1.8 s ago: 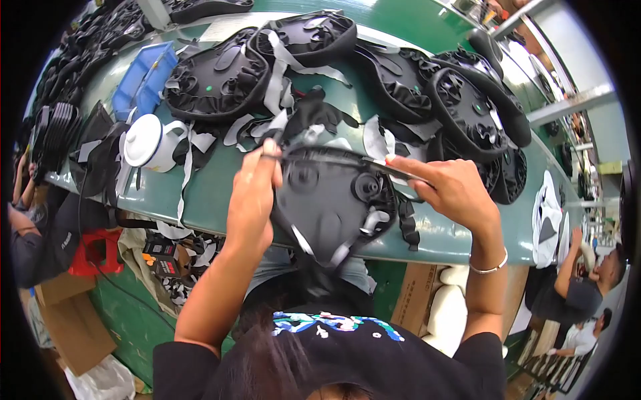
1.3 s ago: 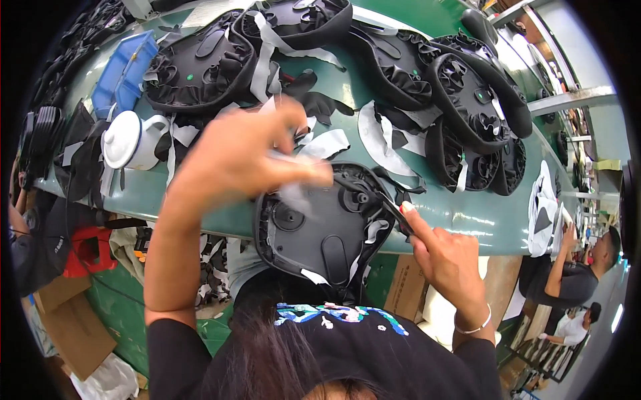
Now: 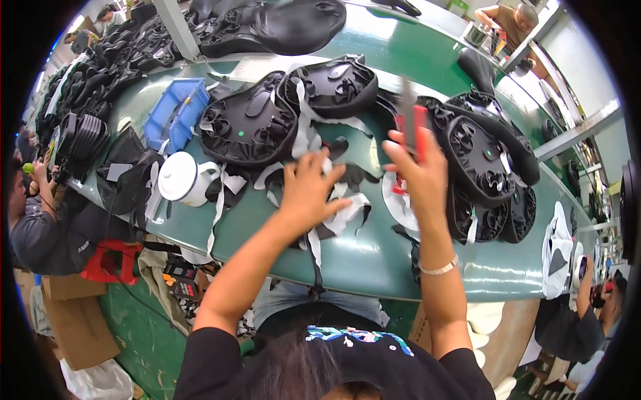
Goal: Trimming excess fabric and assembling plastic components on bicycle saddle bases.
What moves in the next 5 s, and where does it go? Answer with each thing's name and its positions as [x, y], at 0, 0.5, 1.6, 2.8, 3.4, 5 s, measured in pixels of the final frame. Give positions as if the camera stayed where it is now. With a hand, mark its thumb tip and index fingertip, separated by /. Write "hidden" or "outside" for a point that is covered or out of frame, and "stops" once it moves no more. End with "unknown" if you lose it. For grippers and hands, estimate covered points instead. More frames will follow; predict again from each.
red utility knife: [409, 130] [436, 140] [392, 293] [396, 248] [396, 235] [395, 253]
black bicycle saddle: [334, 86] [405, 101] [322, 243] [329, 244] stops
bunch of black and white fabric scraps: [320, 195] [259, 287] hidden hidden hidden hidden
black and white fabric strip: hidden hidden hidden [306, 166] [364, 203] [287, 203]
left hand: [346, 188]/[338, 168] [250, 312]/[247, 292] [304, 192]/[299, 196] [295, 156]/[304, 167] [374, 211]/[358, 200] [255, 195]/[262, 190]
right hand: [391, 144]/[401, 126] [430, 147]/[442, 131] [391, 310]/[402, 279] [407, 273]/[398, 242] [399, 249]/[401, 220] [412, 277]/[398, 246]

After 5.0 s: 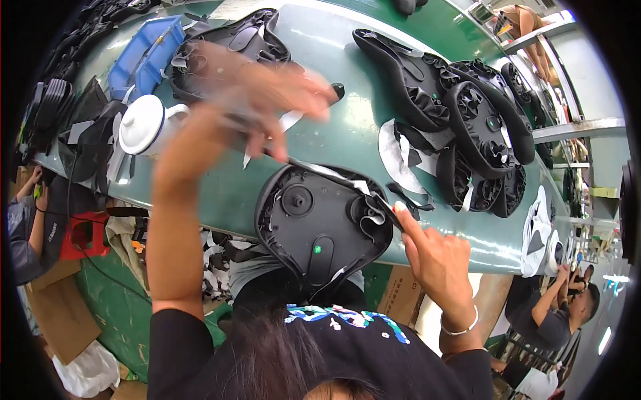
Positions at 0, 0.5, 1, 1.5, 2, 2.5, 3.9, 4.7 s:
red utility knife: [393, 215] [390, 219] [397, 204] outside outside outside [406, 197] [378, 175]
black bicycle saddle: [322, 228] [322, 228] [315, 216] outside outside outside hidden hidden
black bicycle saddle: hidden hidden outside outside outside outside [299, 185] [315, 204]
black and white fabric strip: [275, 150] [283, 82] [303, 152] [373, 147] [356, 131] [355, 147] hidden hidden
left hand: [236, 139]/[244, 133] [269, 32]/[284, 63] [308, 152]/[303, 138] [371, 141]/[382, 124] [376, 119]/[365, 117] [376, 110]/[363, 116] [308, 133]/[309, 130] [289, 164]/[285, 150]
right hand: [409, 242]/[397, 208] [401, 241]/[394, 206] [386, 223]/[409, 191] [445, 0]/outside outside outside [414, 214]/[419, 188] [378, 205]/[396, 162]

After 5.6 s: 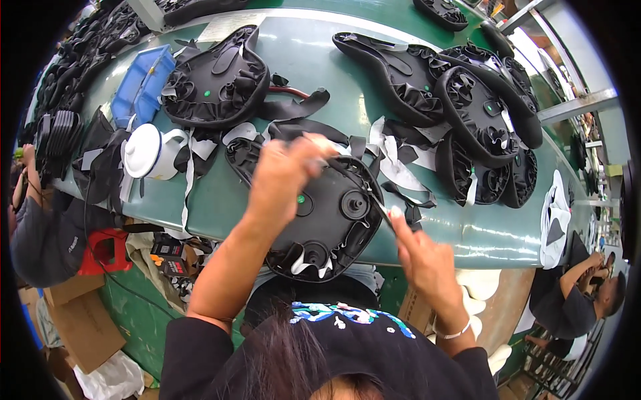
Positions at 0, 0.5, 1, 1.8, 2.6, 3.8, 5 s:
red utility knife: [385, 214] [370, 182] [375, 219] [405, 178] [390, 222] outside [379, 171]
black bicycle saddle: [319, 212] [319, 212] [319, 212] [322, 207] [312, 247] [312, 247] hidden
black bicycle saddle: [441, 12] [441, 12] [441, 12] [441, 12] [441, 12] outside [315, 169]
black and white fabric strip: [320, 155] [340, 162] [279, 130] [296, 146] [331, 152] [367, 156] hidden
left hand: [325, 151]/[324, 168] [347, 175]/[334, 173] [288, 122]/[298, 142] [259, 132]/[291, 137] [354, 145]/[354, 166] [362, 151]/[355, 136] [327, 117]/[319, 113]
right hand: [400, 244]/[389, 209] [401, 211]/[395, 175] [379, 241]/[383, 208] [418, 194]/[400, 169] [409, 246]/[399, 215] outside [410, 190]/[397, 166]

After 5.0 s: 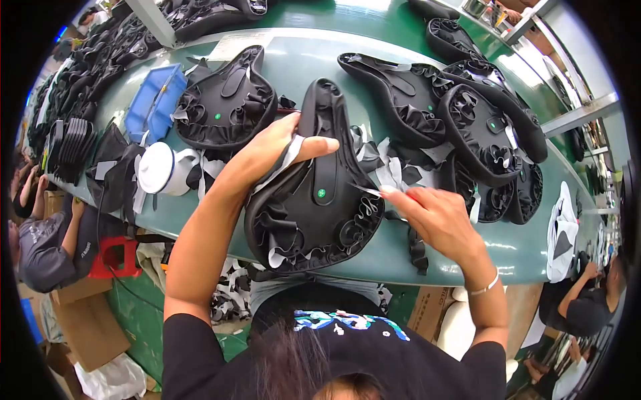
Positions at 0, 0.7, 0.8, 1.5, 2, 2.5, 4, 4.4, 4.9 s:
red utility knife: [381, 194] [374, 197] [400, 165] [381, 206] [386, 197] [368, 189] [365, 211] [373, 282] [427, 171]
black bicycle saddle: [317, 195] [296, 241] [299, 239] [322, 247] [322, 247] [314, 249] [311, 242] [311, 242] [336, 217]
black and white fabric strip: hidden hidden hidden [351, 189] [339, 200] [252, 232] [300, 178] [251, 153] hidden
left hand: [329, 143]/[322, 138] [254, 201]/[263, 191] [258, 254]/[257, 223] [354, 199]/[352, 198] [344, 178]/[341, 163] [249, 201]/[255, 216] [297, 167]/[282, 183] [142, 124]/[153, 144] [299, 179]/[295, 173]
right hand: [411, 212]/[398, 189] [368, 220]/[388, 176] [383, 191]/[400, 150] [404, 239]/[390, 209] [399, 226]/[393, 197] [398, 191]/[375, 177] [391, 230]/[370, 201] [373, 300]/[383, 266] [391, 198]/[418, 157]

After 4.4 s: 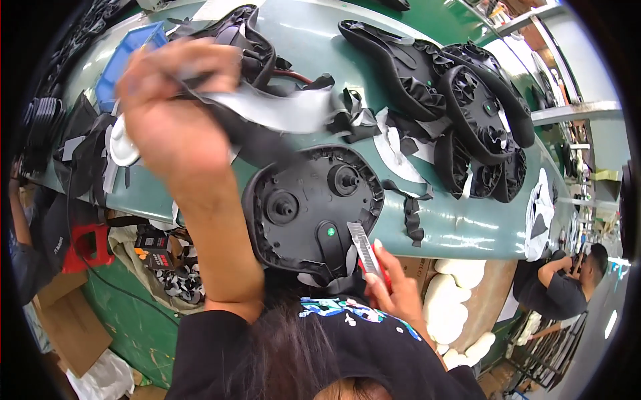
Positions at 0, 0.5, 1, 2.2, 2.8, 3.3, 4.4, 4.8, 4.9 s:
red utility knife: [369, 258] [430, 147] outside [342, 205] [385, 174] [370, 249] [358, 175] [360, 208] [357, 215]
black bicycle saddle: [314, 212] [334, 191] outside hidden hidden hidden hidden hidden hidden
black bicycle saddle: [458, 26] [458, 26] [458, 26] [350, 88] [320, 191] [302, 210] [302, 200] stops
black and white fabric strip: hidden hidden hidden hidden hidden hidden [340, 133] [220, 105] [240, 102]
left hand: [122, 77]/[132, 104] [303, 147]/[292, 142] [365, 94]/[362, 90] [293, 67]/[323, 76] [323, 126]/[318, 120] [267, 164]/[268, 158] [343, 152]/[324, 164] [204, 83]/[233, 119] [247, 92]/[273, 121]
right hand: [369, 276]/[378, 241] [394, 171]/[420, 132] outside [379, 182]/[352, 163] [402, 193]/[392, 171] [370, 265]/[379, 233] [379, 215]/[367, 181] [369, 238]/[371, 198] [374, 238]/[373, 201]

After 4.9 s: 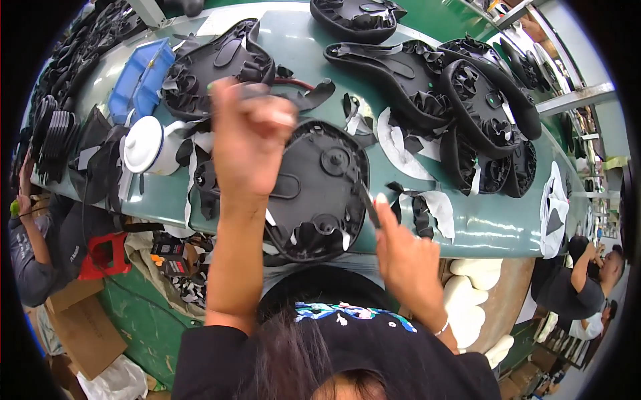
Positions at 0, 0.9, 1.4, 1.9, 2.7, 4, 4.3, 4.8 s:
red utility knife: [371, 208] [405, 177] [420, 209] [421, 258] [404, 20] [397, 245] [426, 163] [398, 143]
black bicycle saddle: [356, 17] [356, 17] [356, 17] [356, 17] [361, 10] [318, 192] [295, 180] [315, 193]
black and white fabric strip: [250, 95] [193, 183] [405, 185] [270, 120] [323, 193] hidden hidden hidden
left hand: [255, 86]/[281, 112] [86, 190]/[113, 234] [394, 160]/[383, 173] [302, 108]/[293, 95] [321, 144]/[318, 162] [289, 155]/[286, 152] [256, 167]/[256, 147] [341, 176]/[335, 138]
right hand: [387, 232]/[386, 194] [430, 192]/[403, 170] [433, 231]/[418, 203] [416, 275]/[424, 249] [392, 21]/[398, 22] [397, 259]/[409, 224] [397, 176]/[419, 142] [386, 170]/[396, 130]

